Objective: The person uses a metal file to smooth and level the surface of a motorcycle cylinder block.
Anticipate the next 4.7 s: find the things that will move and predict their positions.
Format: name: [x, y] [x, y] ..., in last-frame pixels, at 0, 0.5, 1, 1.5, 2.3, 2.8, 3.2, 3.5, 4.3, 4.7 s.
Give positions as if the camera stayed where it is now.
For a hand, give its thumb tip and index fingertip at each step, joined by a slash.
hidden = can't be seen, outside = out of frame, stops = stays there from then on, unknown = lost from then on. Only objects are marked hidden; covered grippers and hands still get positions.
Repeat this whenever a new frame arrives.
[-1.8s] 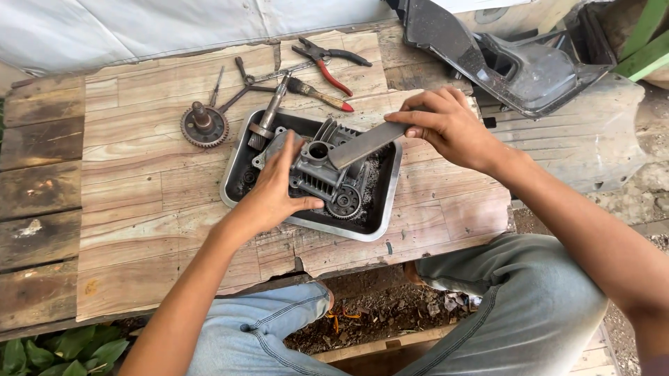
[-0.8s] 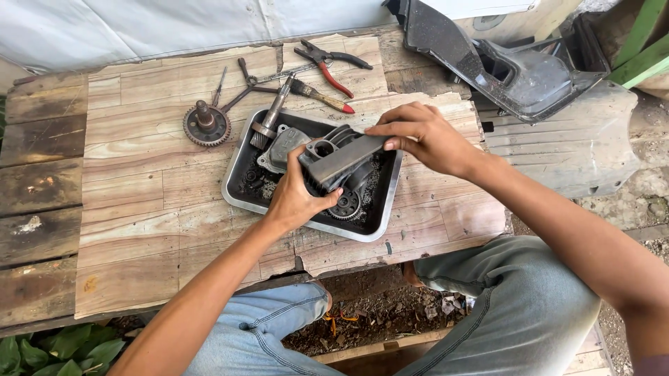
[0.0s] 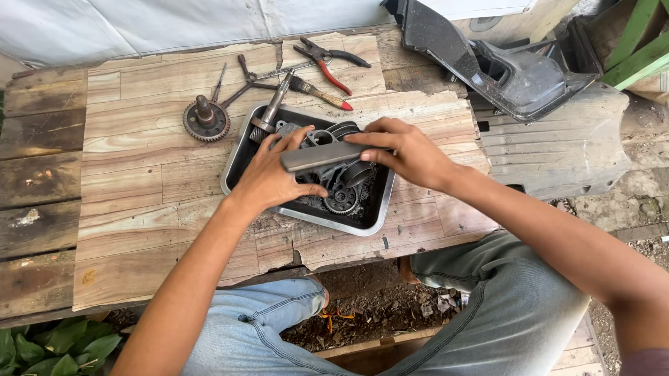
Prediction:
flat metal file: [330, 155] [358, 149] [343, 152] [341, 133] [350, 136] [338, 135] [332, 132] [336, 133] [376, 160] [388, 154]
finned motorcycle cylinder block: [334, 162] [334, 161] [333, 162] [336, 159] [350, 168] [340, 167] [339, 166] [339, 165] [338, 155] [335, 158]
square metal valve cover: [284, 134] [289, 135] [294, 137] [297, 138] [272, 131] [270, 146] [261, 157] [263, 164] [252, 165] [252, 165]
left hand: [327, 203]/[308, 124] [290, 183]/[306, 136] [289, 176]/[300, 138] [289, 176]/[309, 136] [283, 135]/[275, 104] [279, 135]/[232, 132] [262, 117]/[227, 156] [260, 122]/[227, 163] [346, 190]/[313, 132] [337, 190]/[300, 133]
right hand: [365, 159]/[348, 140] [387, 154]/[371, 136] [369, 172]/[360, 144] [364, 181]/[343, 130] [373, 187]/[359, 132] [364, 182]/[352, 130] [358, 189]/[344, 129] [366, 185]/[343, 134] [399, 152]/[407, 147] [422, 169]/[404, 153]

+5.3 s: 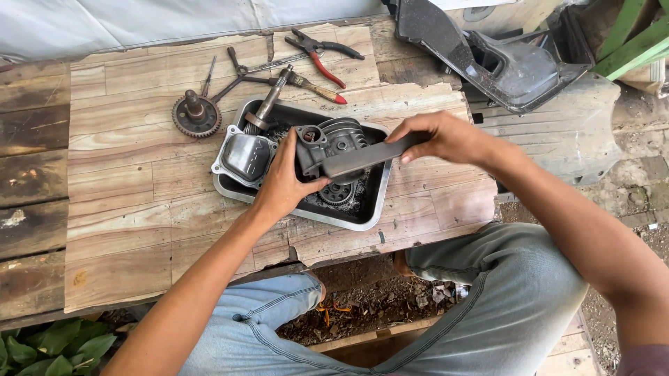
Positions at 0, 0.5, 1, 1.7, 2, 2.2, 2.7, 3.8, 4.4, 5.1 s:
flat metal file: [372, 155] [343, 163] [379, 98] [363, 155] [356, 152] [373, 134] [360, 151] [364, 164] [360, 144] [372, 182]
steel shaft with small gear: [267, 103] [267, 103] [279, 112] [280, 121] stops
left hand: [331, 184]/[289, 127] [332, 185]/[289, 126] [330, 184]/[295, 125] [323, 189]/[287, 120] [320, 195]/[298, 120] [320, 196]/[298, 120] [314, 194]/[297, 118] [322, 176]/[301, 120] [317, 151]/[298, 113] [316, 139]/[299, 111]
right hand: [401, 162]/[385, 150] [378, 175]/[363, 154] [403, 134]/[396, 103] [401, 137]/[358, 145] [397, 136]/[345, 148] [414, 124]/[359, 134] [405, 129]/[346, 142] [397, 180]/[369, 156] [392, 175]/[369, 137] [391, 179]/[358, 177]

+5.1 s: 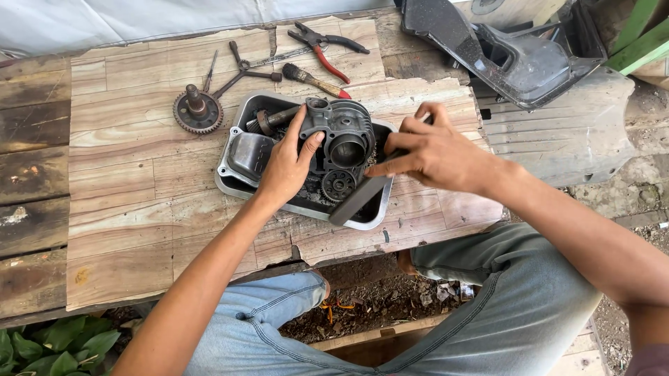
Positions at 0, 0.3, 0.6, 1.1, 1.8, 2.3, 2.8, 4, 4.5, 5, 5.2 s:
flat metal file: [376, 179] [402, 139] [383, 148] [368, 162] [376, 159] [379, 158] [401, 147] [390, 163] [378, 159] [396, 101] [404, 87]
finned motorcycle cylinder block: [337, 134] [339, 135] [337, 133] [337, 133] [342, 136] [343, 141] [343, 140] [338, 135] [339, 134] [345, 144] [340, 148]
left hand: [320, 134]/[302, 106] [320, 135]/[304, 105] [319, 134]/[302, 105] [317, 131]/[299, 97] [319, 135]/[316, 103] [321, 148]/[321, 114] [319, 149]/[319, 115] [321, 137]/[315, 105] [319, 139]/[313, 105] [324, 155]/[318, 112] [322, 166]/[298, 112]
right hand: [396, 175]/[362, 173] [410, 136]/[409, 122] [398, 141]/[396, 125] [382, 161]/[381, 141] [392, 158]/[389, 141] [390, 147]/[386, 133] [417, 139]/[412, 125] [401, 156]/[395, 144] [390, 148]/[380, 137] [433, 102]/[429, 91] [422, 130]/[418, 105]

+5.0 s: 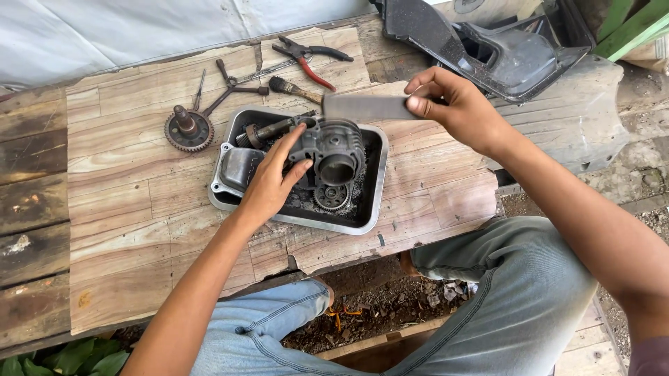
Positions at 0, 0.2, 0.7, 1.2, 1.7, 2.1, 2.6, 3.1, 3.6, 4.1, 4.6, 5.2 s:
flat metal file: [374, 108] [382, 93] [387, 133] [373, 133] [374, 128] [332, 159] [360, 138] [358, 144] [374, 150] [351, 148] [363, 139] [358, 156]
finned motorcycle cylinder block: [330, 153] [326, 157] [324, 161] [326, 163] [322, 162] [325, 166] [331, 152] [332, 154] [332, 162] stops
left hand: [310, 165]/[301, 125] [310, 176]/[283, 125] [320, 191]/[284, 131] [328, 204]/[283, 141] [332, 194]/[280, 139] [339, 204]/[295, 141] [341, 192]/[305, 120] [336, 195]/[304, 119] [331, 207]/[309, 126] [334, 196]/[284, 137] [333, 198]/[289, 140] [331, 207]/[301, 132]
right hand: [410, 106]/[406, 95] [404, 133]/[398, 109] [415, 145]/[393, 123] [406, 135]/[384, 114] [401, 130]/[381, 110] [368, 158]/[342, 137] [392, 145]/[370, 121] [392, 151]/[370, 126] [404, 151]/[380, 132] [387, 145]/[365, 126] [392, 135]/[369, 120] [389, 152]/[362, 137]

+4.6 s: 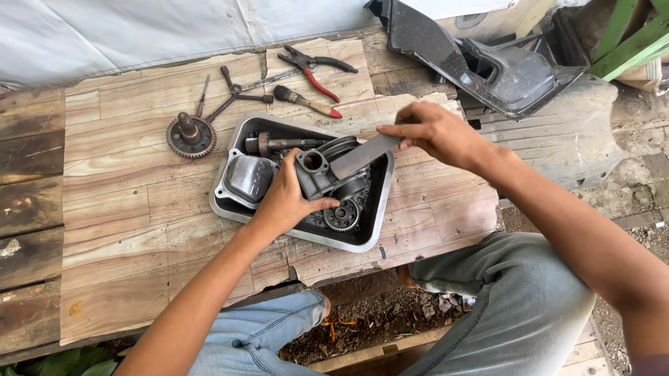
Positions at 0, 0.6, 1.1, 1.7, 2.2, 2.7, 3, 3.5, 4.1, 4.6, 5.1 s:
flat metal file: [369, 150] [364, 168] [361, 163] [374, 148] [359, 154] [350, 163] [355, 150] [359, 145] [338, 172] [351, 160] [358, 156]
left hand: [337, 208]/[294, 148] [334, 217]/[308, 142] [332, 201]/[311, 142] [329, 201]/[305, 143] [326, 197]/[302, 141] [324, 200]/[300, 143] [326, 198]/[300, 142] [325, 197]/[299, 141] [323, 204]/[299, 142] [326, 196]/[299, 142] [326, 196]/[299, 141]
right hand: [398, 148]/[376, 132] [394, 165]/[368, 149] [395, 165]/[373, 143] [403, 149]/[382, 129] [395, 146]/[367, 135] [387, 142]/[354, 139] [399, 130]/[361, 125] [403, 131]/[368, 124] [386, 153]/[349, 149] [392, 147]/[360, 138] [392, 154]/[365, 137]

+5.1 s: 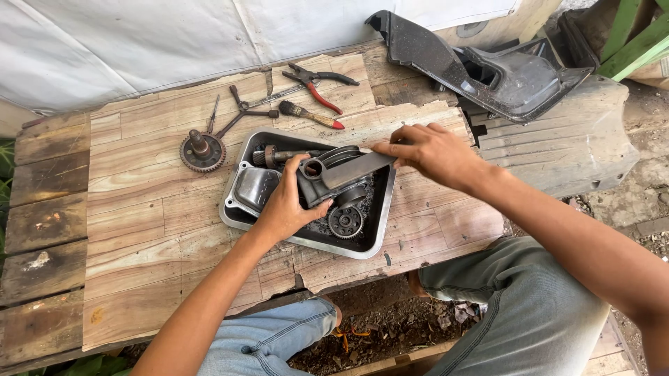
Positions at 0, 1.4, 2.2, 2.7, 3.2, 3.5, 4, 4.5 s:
flat metal file: [362, 166] [335, 184] [354, 167] [368, 152] [346, 181] [365, 161] [357, 166] [354, 172]
left hand: [332, 207]/[304, 154] [334, 206]/[305, 151] [338, 203]/[300, 157] [336, 203]/[310, 153] [330, 207]/[307, 149] [328, 203]/[309, 150] [326, 203]/[308, 148] [331, 204]/[291, 145]
right hand: [395, 163]/[367, 148] [385, 168]/[348, 164] [402, 154]/[367, 142] [397, 159]/[381, 137] [379, 177]/[361, 158] [395, 159]/[377, 139] [389, 170]/[373, 147] [388, 179]/[370, 154]

